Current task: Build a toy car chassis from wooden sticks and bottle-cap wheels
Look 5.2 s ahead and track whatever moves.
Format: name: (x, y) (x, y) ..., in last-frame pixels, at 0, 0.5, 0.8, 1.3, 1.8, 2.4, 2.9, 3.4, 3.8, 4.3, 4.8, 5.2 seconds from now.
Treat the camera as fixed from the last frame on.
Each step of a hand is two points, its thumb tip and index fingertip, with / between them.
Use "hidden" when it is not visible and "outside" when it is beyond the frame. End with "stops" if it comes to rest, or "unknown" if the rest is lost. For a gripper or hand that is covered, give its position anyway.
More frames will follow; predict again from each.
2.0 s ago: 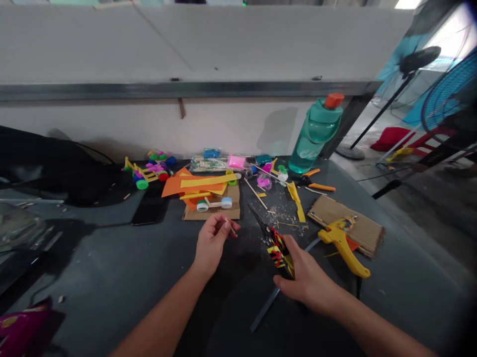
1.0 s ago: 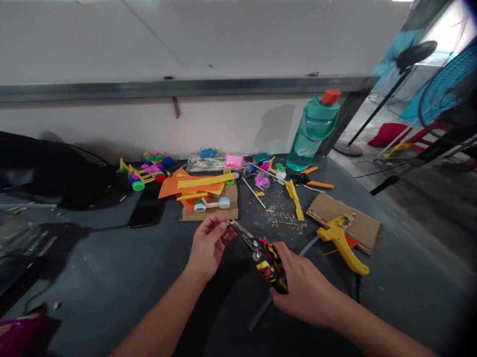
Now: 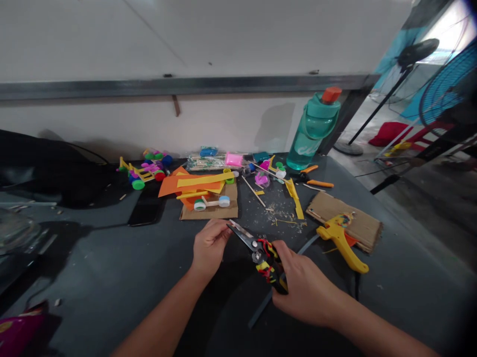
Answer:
left hand: (232, 229)/(238, 230) (233, 229)/(239, 232) (233, 229)/(238, 236) (234, 230)/(238, 240) (234, 230)/(236, 242) (235, 231)/(238, 242) (237, 231)/(238, 241) (232, 230)/(233, 238) (233, 233)/(237, 239) (233, 231)/(234, 237) (234, 233)/(236, 239) (234, 236)/(236, 242)
right hand: (279, 287)/(270, 260) (279, 288)/(268, 259) (280, 289)/(273, 266) (284, 286)/(272, 260) (283, 281)/(271, 253) (284, 284)/(271, 257) (285, 284)/(273, 262) (281, 282)/(273, 260) (281, 288)/(273, 265) (279, 291)/(269, 267) (278, 286)/(272, 266) (276, 291)/(271, 270)

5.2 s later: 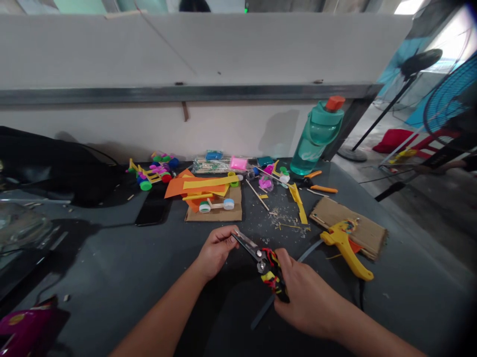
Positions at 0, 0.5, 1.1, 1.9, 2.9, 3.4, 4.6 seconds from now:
short wooden stick: (235, 233) (235, 236) (234, 234) (234, 236) (233, 242) (233, 243) (234, 233)
left hand: (239, 237)/(241, 244) (240, 239)/(240, 243) (239, 240)/(240, 242) (239, 242)/(240, 250) (238, 249)/(235, 257) (239, 251)/(238, 260) (236, 236)/(232, 245)

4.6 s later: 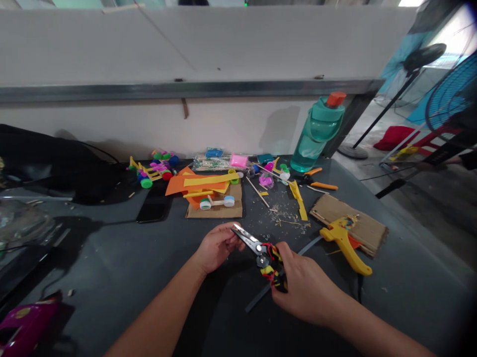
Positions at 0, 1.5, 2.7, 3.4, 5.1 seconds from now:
black, red and yellow snips: (269, 263) (270, 266) (268, 269) (269, 272) (282, 228)
short wooden stick: (235, 229) (236, 234) (233, 235) (232, 238) (220, 213)
left hand: (237, 232)/(232, 241) (237, 237)/(234, 246) (235, 240)/(241, 242) (234, 243)/(233, 254) (220, 216)/(224, 211)
right hand: (278, 282)/(276, 264) (282, 288)/(278, 271) (279, 291)/(277, 274) (282, 296)/(277, 277) (283, 224)/(273, 232)

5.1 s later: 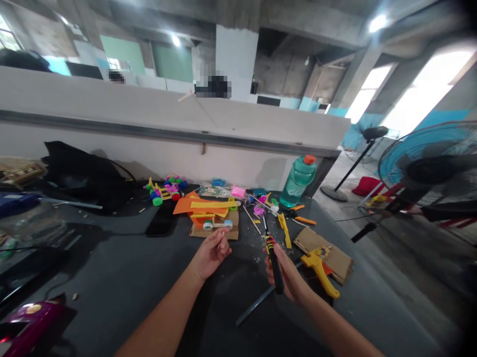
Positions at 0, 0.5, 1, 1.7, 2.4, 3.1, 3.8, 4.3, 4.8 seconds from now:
black, red and yellow snips: (271, 249) (249, 236) (250, 240) stops
short wooden stick: (224, 232) (216, 239) (214, 247) (220, 245) (218, 244) (218, 246) (218, 251) (213, 241) (219, 249)
left hand: (224, 234)/(227, 231) (222, 238)/(221, 241) (214, 250)/(215, 245) (208, 240)/(209, 245) (219, 245)/(217, 254) (218, 247)/(217, 252) (220, 249)/(221, 252) (214, 242)/(214, 249) (219, 249)/(216, 259)
right hand: (272, 245)/(263, 253) (250, 247)/(253, 240) (212, 260)/(216, 236) (217, 252)/(224, 235) (214, 258)/(220, 235) (214, 258)/(220, 236) (217, 260)/(221, 242) (256, 224)/(256, 222) (273, 236)/(271, 234)

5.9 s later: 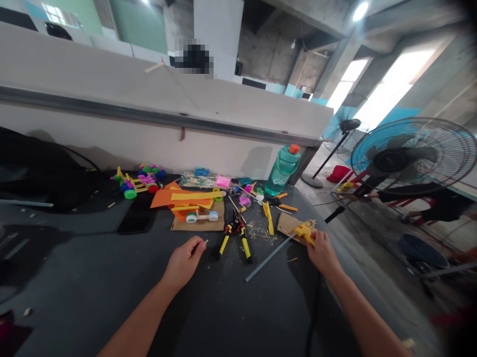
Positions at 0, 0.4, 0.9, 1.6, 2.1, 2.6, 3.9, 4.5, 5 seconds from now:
short wooden stick: (205, 242) hidden hidden hidden hidden (223, 260) hidden (260, 267) (254, 269)
notched yellow paper scrap: (268, 217) (268, 217) (279, 222) (231, 258) (230, 262) (235, 270) (246, 279) (224, 241) (234, 256)
left hand: (204, 243)/(203, 252) (208, 246)/(209, 252) (213, 248)/(213, 251) (215, 253)/(220, 259) (217, 257)/(215, 265) (219, 270)/(225, 267) (232, 272)/(237, 276) (211, 249)/(208, 251) (223, 256)/(224, 272)
right hand: (311, 243)/(309, 239) (280, 217)/(282, 220) (281, 215)/(281, 215) (238, 266)/(236, 264) (241, 262)/(239, 259) (242, 264)/(237, 259) (237, 266)/(234, 270) (253, 249)/(258, 260) (238, 258)/(240, 265)

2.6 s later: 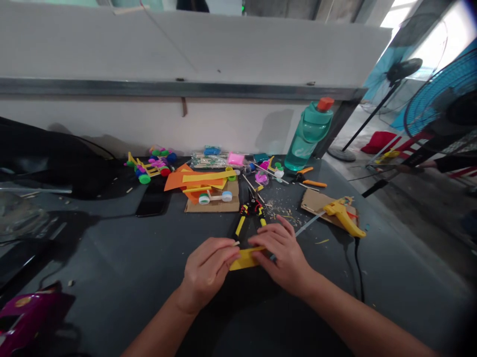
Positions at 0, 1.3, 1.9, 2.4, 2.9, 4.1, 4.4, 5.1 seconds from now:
short wooden stick: (236, 243) hidden (281, 251) (273, 253) (266, 254) (253, 251) stops
notched yellow paper scrap: (246, 259) (262, 270) (233, 223) (245, 241) (243, 236) (243, 233) (249, 235) (253, 237)
left hand: (232, 253)/(239, 250) (248, 255)/(254, 259) (223, 230)/(220, 232) (236, 238)/(238, 254) (239, 240)/(240, 247) (247, 248)/(244, 251) (252, 252)/(249, 255) (249, 248)/(248, 256)
right hand: (259, 247)/(252, 241) (253, 248)/(251, 252) (271, 231)/(278, 243) (254, 240)/(257, 248) (259, 238)/(260, 236) (259, 238)/(263, 228) (251, 244)/(251, 246) (254, 240)/(257, 245)

